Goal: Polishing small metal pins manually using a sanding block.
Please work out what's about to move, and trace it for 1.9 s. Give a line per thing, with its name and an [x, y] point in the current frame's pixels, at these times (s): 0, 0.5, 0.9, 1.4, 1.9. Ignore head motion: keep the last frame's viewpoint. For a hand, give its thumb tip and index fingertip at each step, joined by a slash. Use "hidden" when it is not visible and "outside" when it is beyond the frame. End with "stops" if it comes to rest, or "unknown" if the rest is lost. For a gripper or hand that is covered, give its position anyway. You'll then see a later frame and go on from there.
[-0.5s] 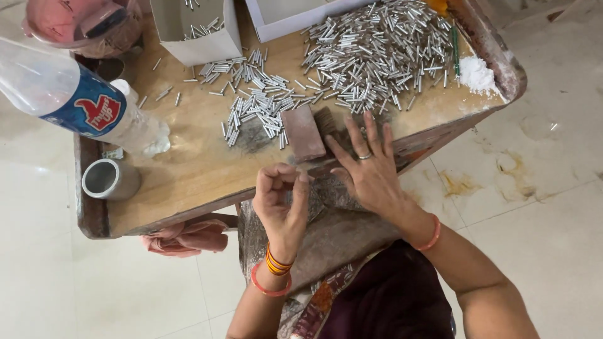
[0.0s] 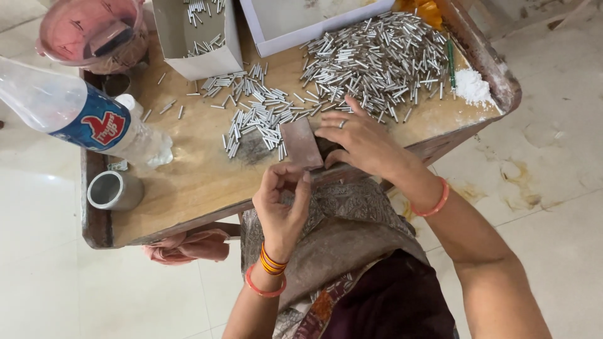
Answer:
small bunch of dark metal pins: [325, 143] [337, 142] [331, 142] [319, 143] [323, 149]
left hand: [306, 177]/[298, 170] [333, 164]/[324, 96] [328, 158]/[311, 98] [319, 152]/[317, 128] [326, 151]/[321, 141]
right hand: [335, 165]/[318, 131] [360, 112]/[335, 95] [341, 113]/[325, 86] [331, 148]/[328, 136] [333, 152]/[330, 143]

